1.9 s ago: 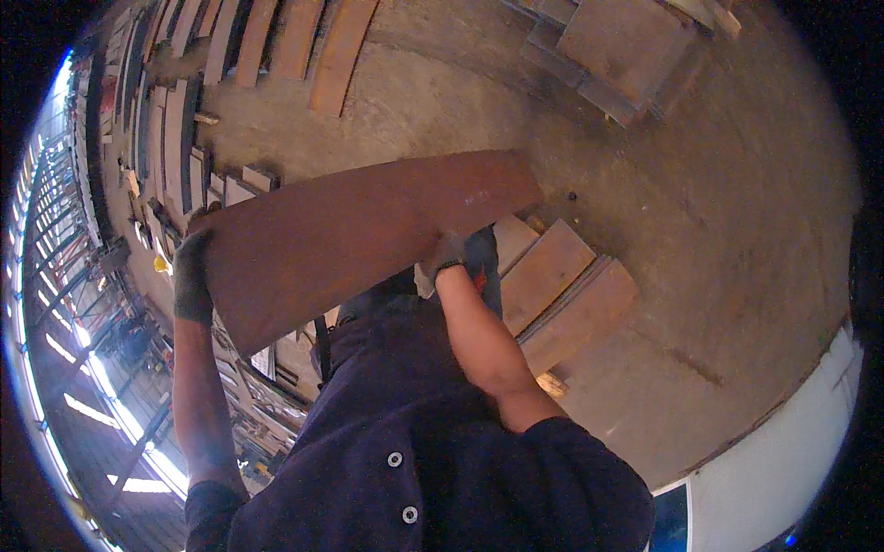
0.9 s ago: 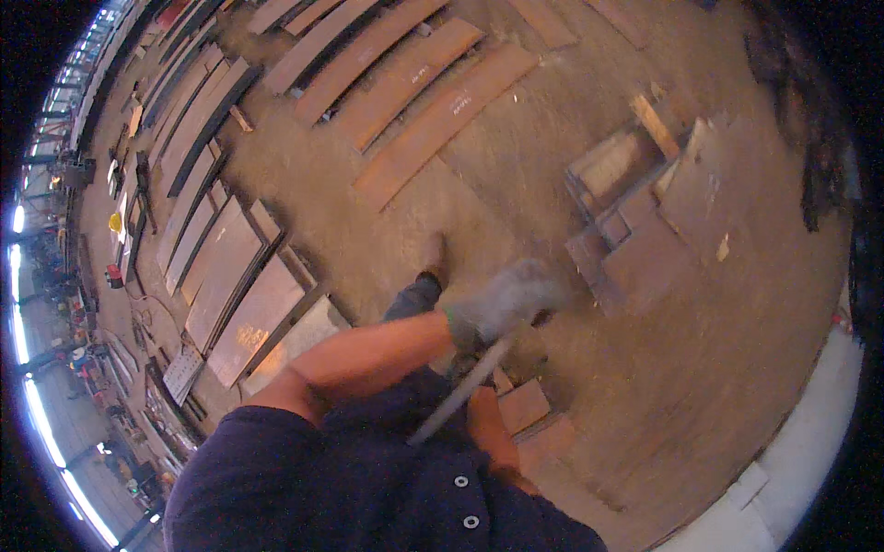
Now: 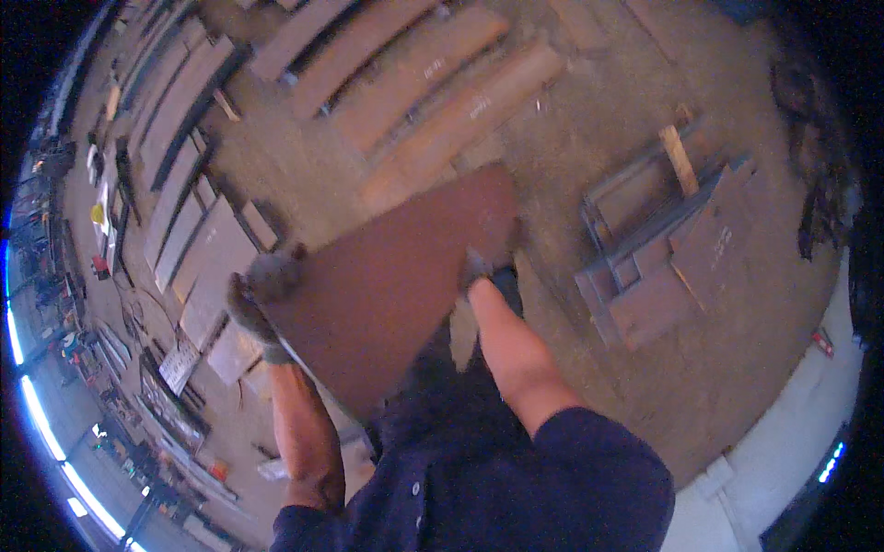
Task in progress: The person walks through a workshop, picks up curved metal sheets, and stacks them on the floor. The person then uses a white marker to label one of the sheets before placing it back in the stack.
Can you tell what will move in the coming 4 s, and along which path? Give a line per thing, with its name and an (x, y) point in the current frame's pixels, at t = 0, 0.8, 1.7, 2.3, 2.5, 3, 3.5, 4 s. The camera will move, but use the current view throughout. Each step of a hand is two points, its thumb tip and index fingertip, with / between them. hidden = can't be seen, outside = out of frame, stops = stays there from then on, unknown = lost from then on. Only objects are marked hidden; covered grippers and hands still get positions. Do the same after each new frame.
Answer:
long reddish-brown steel plate: (407, 269) (459, 277) (451, 229) (476, 200) (480, 190) (459, 156) (461, 157) (468, 135)
left hand: (228, 287)/(261, 297) (317, 394)/(329, 383) (282, 358)/(286, 352) (284, 277)/(296, 351) (297, 298)/(295, 351) (340, 248)/(331, 258) (338, 241)/(342, 252) (360, 208)/(364, 216)
right hand: (472, 241)/(454, 241) (490, 270)/(479, 279) (493, 194)/(489, 204) (516, 199)/(510, 210) (528, 184)/(520, 195) (528, 115)/(524, 123) (497, 129)/(498, 140) (507, 116)/(503, 120)

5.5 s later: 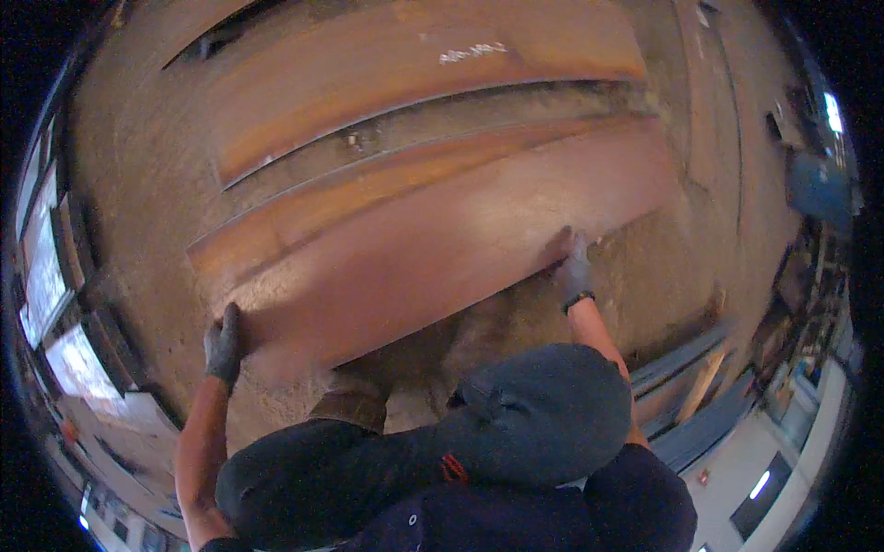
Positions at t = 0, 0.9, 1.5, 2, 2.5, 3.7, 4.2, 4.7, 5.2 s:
long reddish-brown steel plate: (449, 248) (473, 221) (473, 226) (474, 226) (476, 224) (468, 265) (465, 267) stops
right hand: (579, 229)/(560, 224) (576, 242)/(558, 232) (576, 243)/(558, 235) (576, 243)/(559, 236) (586, 240)/(568, 227) (595, 262)/(573, 253) stops

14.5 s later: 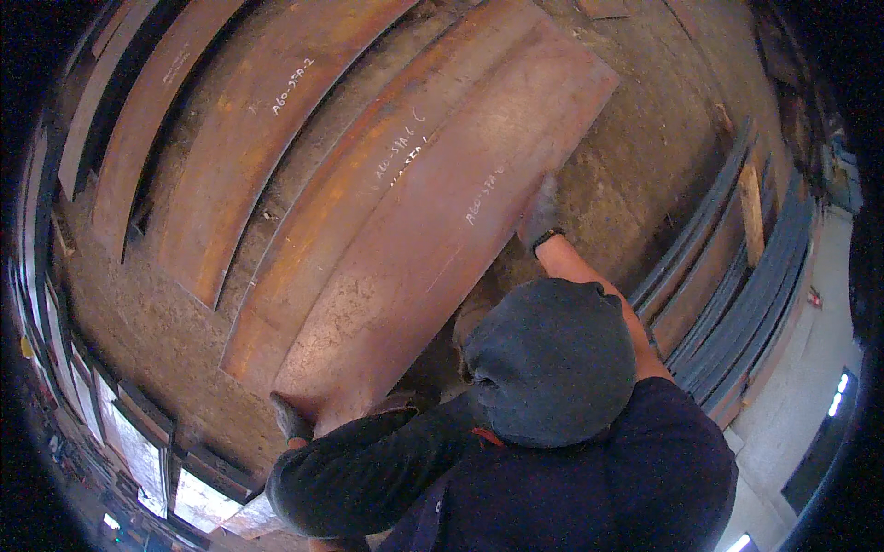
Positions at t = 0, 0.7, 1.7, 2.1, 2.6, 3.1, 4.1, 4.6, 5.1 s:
long reddish-brown steel plate: (428, 239) (435, 232) (405, 183) (396, 199) (368, 264) (358, 267) (381, 241) (397, 220) (398, 216)
left hand: (270, 392)/(291, 395) (282, 395)/(285, 400) (249, 380)/(269, 382) (264, 381)/(270, 382) (277, 372)/(286, 374) (294, 379)/(300, 373) (317, 400)/(334, 404) stops
right hand: (547, 166)/(516, 159) (550, 157)/(523, 157) (511, 108)/(495, 108) (513, 126)/(497, 127) (500, 140)/(497, 142) (489, 200)/(486, 173) (489, 161)/(471, 174) stops

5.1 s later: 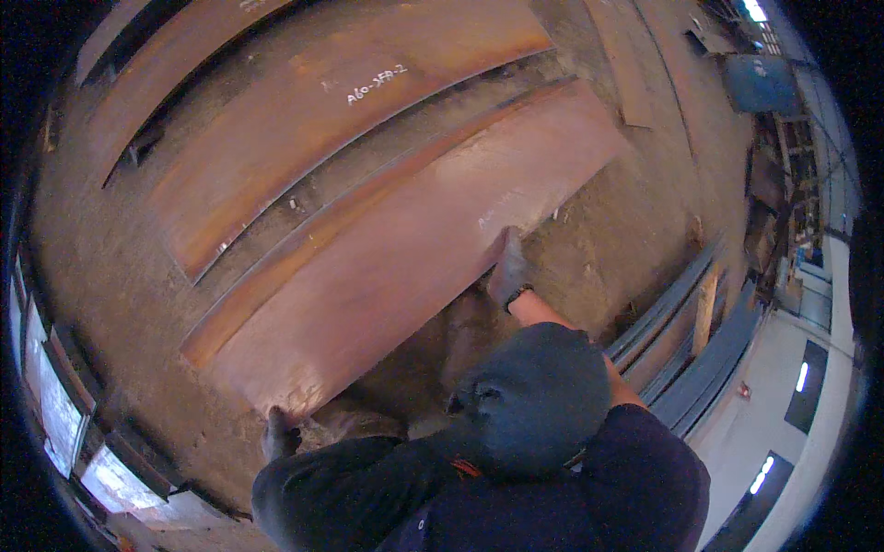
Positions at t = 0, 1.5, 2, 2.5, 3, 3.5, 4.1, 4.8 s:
long reddish-brown steel plate: (414, 248) (423, 235) (433, 252) (453, 329) (510, 361) (509, 378) (470, 387) (457, 304)
left hand: (272, 408)/(288, 421) (239, 384)/(253, 377) (241, 419)/(229, 426) (224, 500)/(241, 501) outside outside (326, 539)/(335, 528) (343, 469)/(328, 477)
right hand: (511, 229)/(487, 225) (529, 205)/(503, 197) (542, 210)/(516, 202) (565, 270)/(538, 263) (600, 302)/(574, 296) (592, 310)/(560, 301) (553, 327)/(525, 324) (541, 329)/(540, 340)

